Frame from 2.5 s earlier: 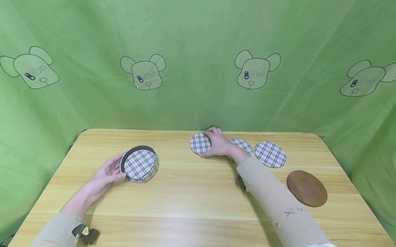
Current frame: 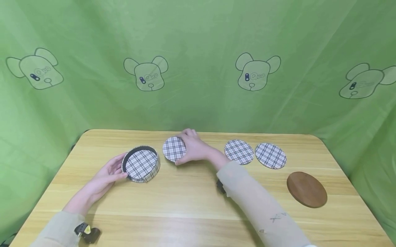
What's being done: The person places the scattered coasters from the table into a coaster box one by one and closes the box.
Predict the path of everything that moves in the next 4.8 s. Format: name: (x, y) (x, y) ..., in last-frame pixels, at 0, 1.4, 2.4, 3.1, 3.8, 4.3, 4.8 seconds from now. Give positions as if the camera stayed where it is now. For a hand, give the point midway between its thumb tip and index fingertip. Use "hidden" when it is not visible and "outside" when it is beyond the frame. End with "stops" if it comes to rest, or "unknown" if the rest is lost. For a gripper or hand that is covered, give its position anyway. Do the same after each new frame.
round plaid coaster: (175, 149) (145, 156) (140, 162) stops
right hand: (186, 148) (157, 155) (151, 160) (148, 161) (150, 159) (154, 157) (166, 156)

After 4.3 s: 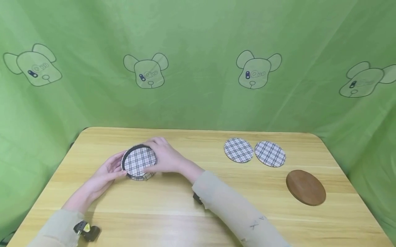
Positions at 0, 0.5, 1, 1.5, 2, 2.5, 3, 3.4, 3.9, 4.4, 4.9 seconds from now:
right hand: (154, 156) (166, 154) (180, 156) (196, 158) (213, 154) (226, 154) (238, 152) (241, 151) (244, 149) stops

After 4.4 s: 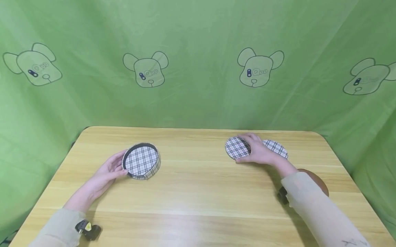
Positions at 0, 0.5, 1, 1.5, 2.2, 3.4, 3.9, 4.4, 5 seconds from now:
round plaid coaster: (239, 148) (239, 148) (238, 149) (238, 149) (231, 149) (208, 151) (200, 153) (194, 154) (184, 154)

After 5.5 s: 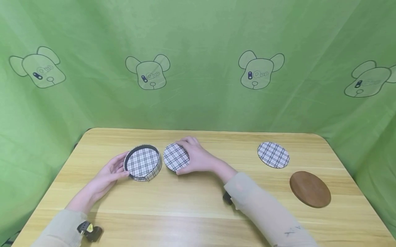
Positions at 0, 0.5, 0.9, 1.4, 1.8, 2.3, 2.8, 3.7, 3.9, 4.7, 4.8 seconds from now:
round plaid coaster: (177, 157) (167, 159) (160, 161) (150, 161) (144, 159) (140, 159) (138, 161) (140, 162) stops
right hand: (187, 156) (178, 158) (171, 160) (162, 160) (156, 158) (151, 158) (150, 161) (150, 160) (150, 160) (152, 159) (153, 157)

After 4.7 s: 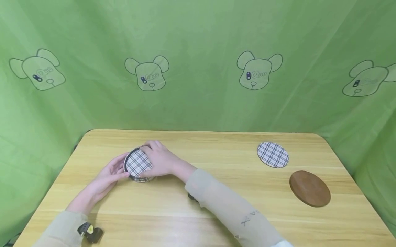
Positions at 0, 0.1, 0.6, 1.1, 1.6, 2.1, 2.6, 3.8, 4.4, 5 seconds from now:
right hand: (151, 160) (152, 158) (161, 152) (171, 149) (186, 147) (200, 145) (215, 144) (245, 143) (260, 146) (273, 147)

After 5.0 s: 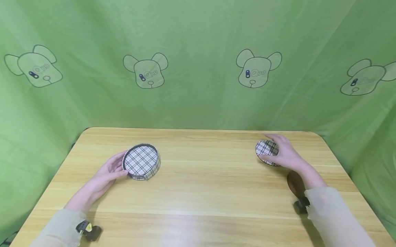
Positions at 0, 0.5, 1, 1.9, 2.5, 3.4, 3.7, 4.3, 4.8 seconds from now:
round plaid coaster: (270, 152) (270, 152) (270, 152) (270, 152) (269, 152) (265, 151) (261, 149) (250, 147) (241, 146)
right hand: (271, 146) (277, 147) (278, 149) (278, 152) (278, 152) (274, 151) (270, 149) (259, 147) (249, 146)

